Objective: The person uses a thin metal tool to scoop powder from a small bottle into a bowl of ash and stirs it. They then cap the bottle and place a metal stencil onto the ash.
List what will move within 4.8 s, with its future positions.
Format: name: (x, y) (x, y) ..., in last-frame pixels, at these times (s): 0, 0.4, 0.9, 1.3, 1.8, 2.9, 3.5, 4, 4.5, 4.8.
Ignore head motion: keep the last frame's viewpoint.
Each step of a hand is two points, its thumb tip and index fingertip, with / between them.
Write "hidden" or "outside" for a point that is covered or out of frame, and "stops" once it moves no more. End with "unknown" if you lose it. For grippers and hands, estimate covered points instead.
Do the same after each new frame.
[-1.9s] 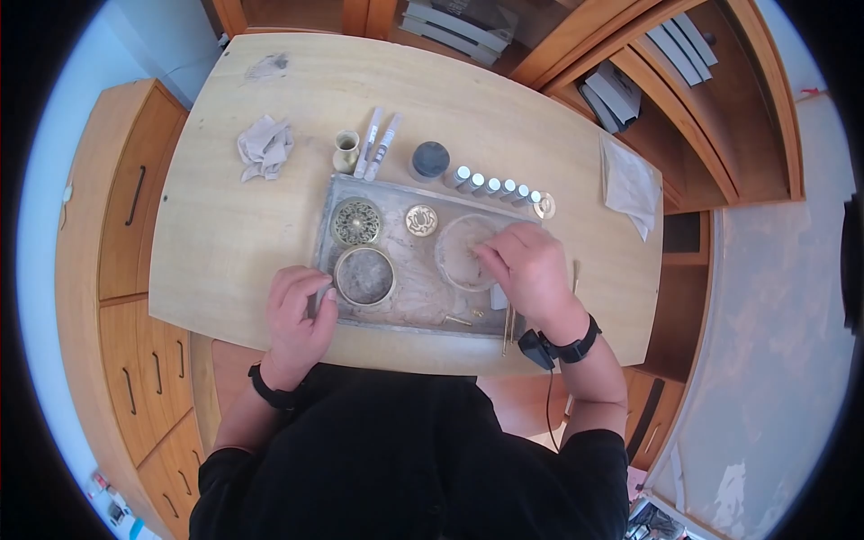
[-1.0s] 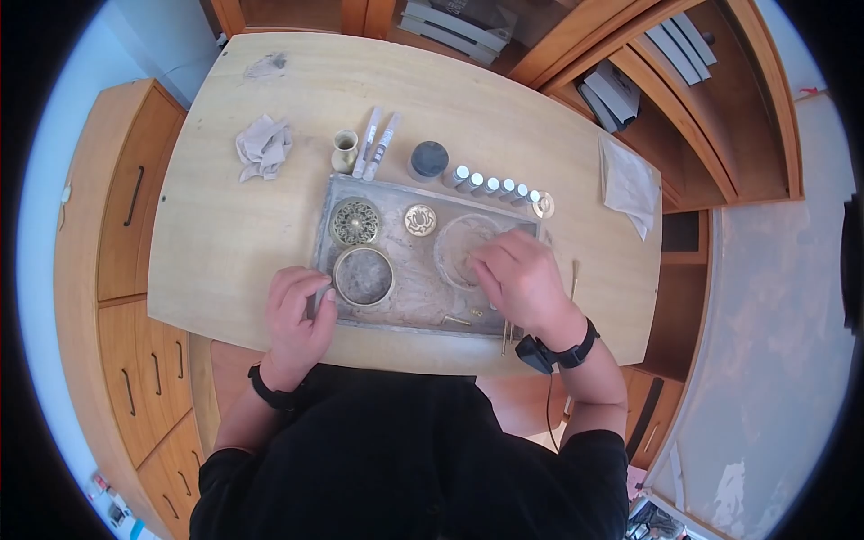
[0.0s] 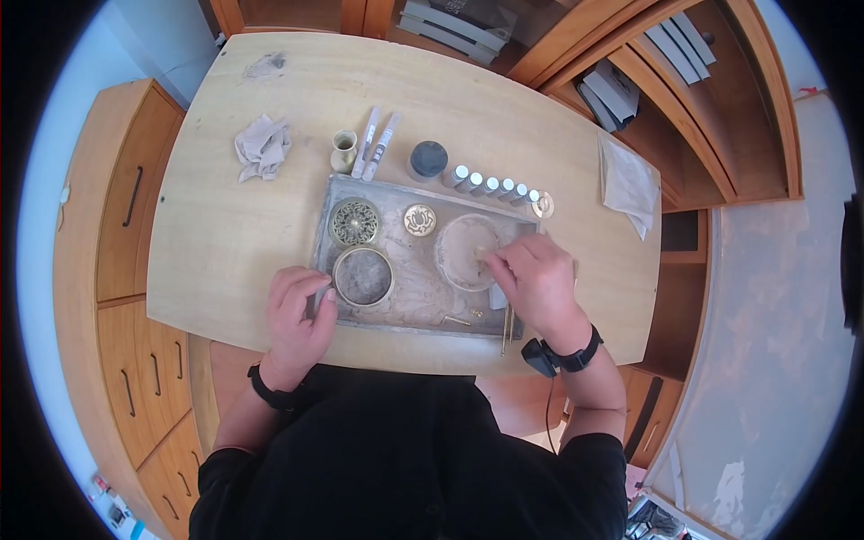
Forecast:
brass ash press: (482, 255) (479, 233) (458, 240) (464, 254) (455, 240) (476, 272) (486, 256) (475, 256) (476, 257) (472, 272)
right hand: (492, 260)/(503, 262) (488, 231)/(501, 235) (466, 240)/(477, 240) (474, 253)/(482, 251) (464, 241)/(473, 239) (491, 279)/(493, 272) (505, 268)/(506, 260) (493, 268)/(492, 257) (491, 268)/(490, 256) (490, 279)/(492, 272)

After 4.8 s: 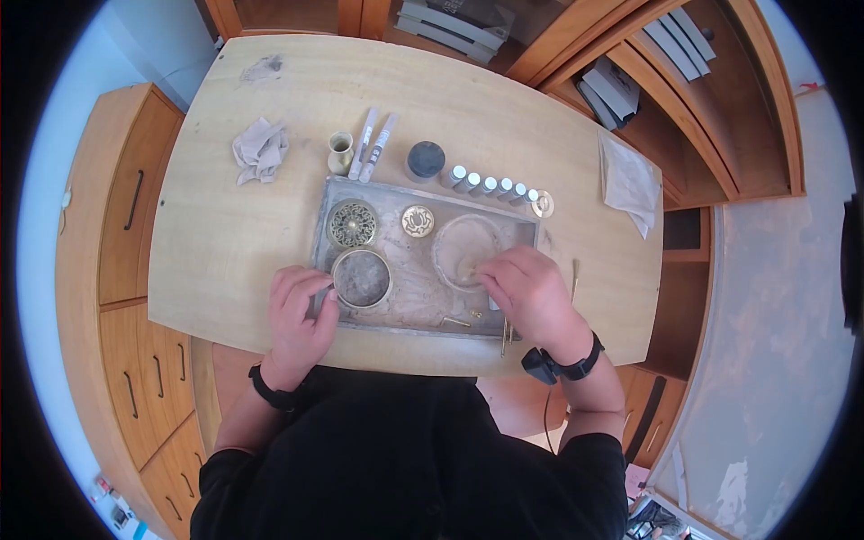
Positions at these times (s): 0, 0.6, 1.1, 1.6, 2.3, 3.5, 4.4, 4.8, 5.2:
brass ash press: (470, 273) (487, 258) (479, 234) (460, 241) (476, 235) (479, 235) (485, 266) (474, 268) (476, 273)
right hand: (488, 279)/(490, 273) (499, 265)/(512, 269) (485, 239)/(499, 241) (468, 247)/(472, 242) (484, 239)/(495, 237) (490, 242)/(500, 239) (494, 267)/(513, 273) (485, 270)/(504, 276) (487, 275)/(504, 278)

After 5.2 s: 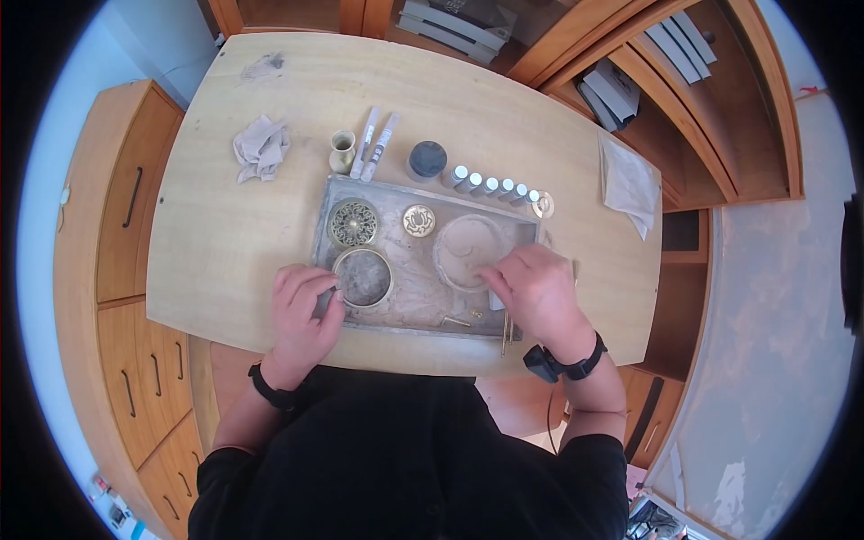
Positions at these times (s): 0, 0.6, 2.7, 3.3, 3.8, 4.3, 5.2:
brass ash press: (478, 273) (492, 263) (468, 273) (453, 245) (463, 275) (488, 260) (486, 257)
right hand: (488, 276)/(505, 279) (501, 266)/(512, 267) (476, 273)/(492, 277) (461, 249)/(469, 246) (473, 278)/(473, 272) (504, 273)/(500, 265) (508, 267)/(503, 259)

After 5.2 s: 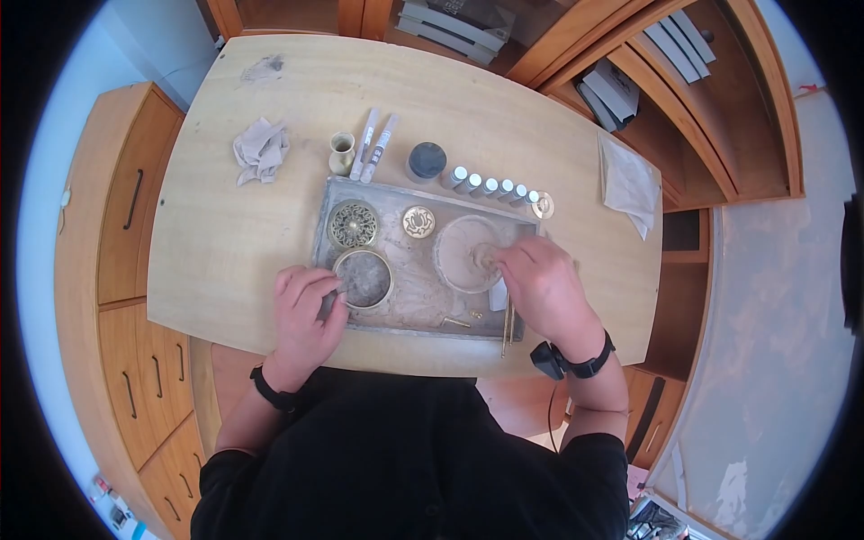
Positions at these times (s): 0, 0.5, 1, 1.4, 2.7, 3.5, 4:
brass ash press: (486, 258) (480, 274) (469, 260) (480, 247) (491, 268) (464, 276) (462, 256)
right hand: (508, 268)/(503, 260) (499, 284)/(497, 277) (483, 265)/(490, 264) (489, 250)/(506, 254) (508, 277)/(513, 274) (488, 291)/(484, 278) (471, 266)/(477, 259)

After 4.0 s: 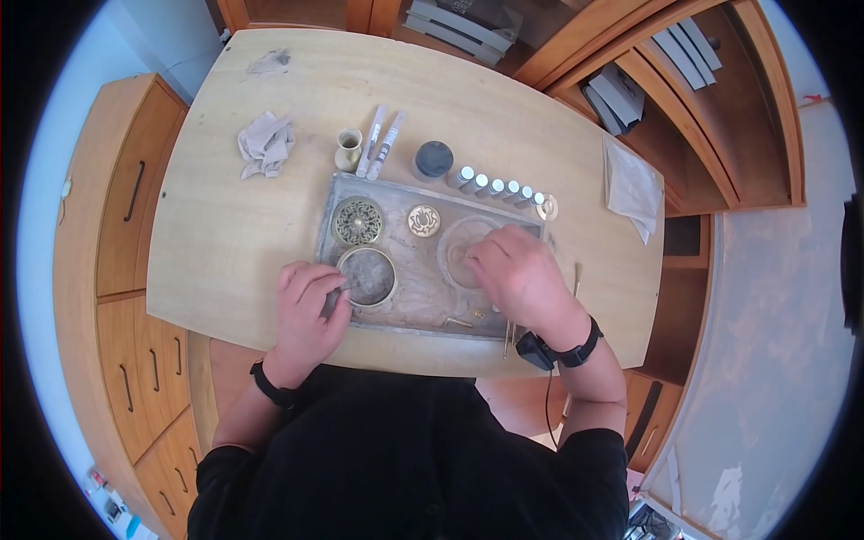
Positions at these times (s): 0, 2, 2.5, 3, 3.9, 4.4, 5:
brass ash press: (467, 256) (487, 257) (480, 252) (481, 254) (470, 246) (461, 257) (477, 264)
right hand: (476, 266)/(482, 259) (497, 256)/(515, 265) (487, 255)/(504, 259) (494, 263)/(494, 252) (486, 252)/(487, 245) (473, 266)/(478, 259) (497, 275)/(490, 265)

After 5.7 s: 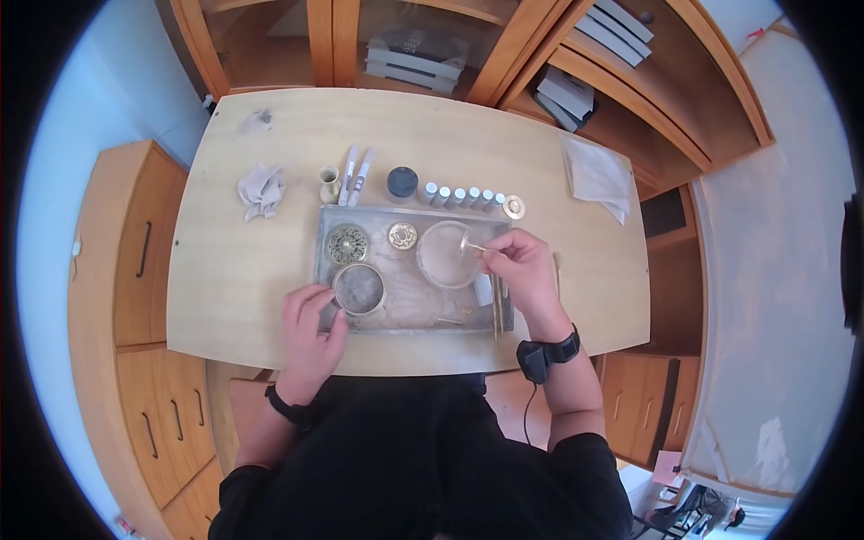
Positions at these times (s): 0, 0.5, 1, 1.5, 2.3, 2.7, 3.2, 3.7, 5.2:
brass ash press: (470, 246) (479, 243) (483, 246) (486, 254) (481, 249) (476, 254) (472, 259) (476, 260) (463, 246)
left hand: (338, 313)/(331, 293) (333, 328)/(323, 308) (292, 321)/(273, 299) (306, 329)/(276, 299) (329, 324)/(300, 278) (344, 289)/(334, 252) (321, 283)/(312, 267) (321, 256)/(316, 248) (366, 262)/(360, 244)

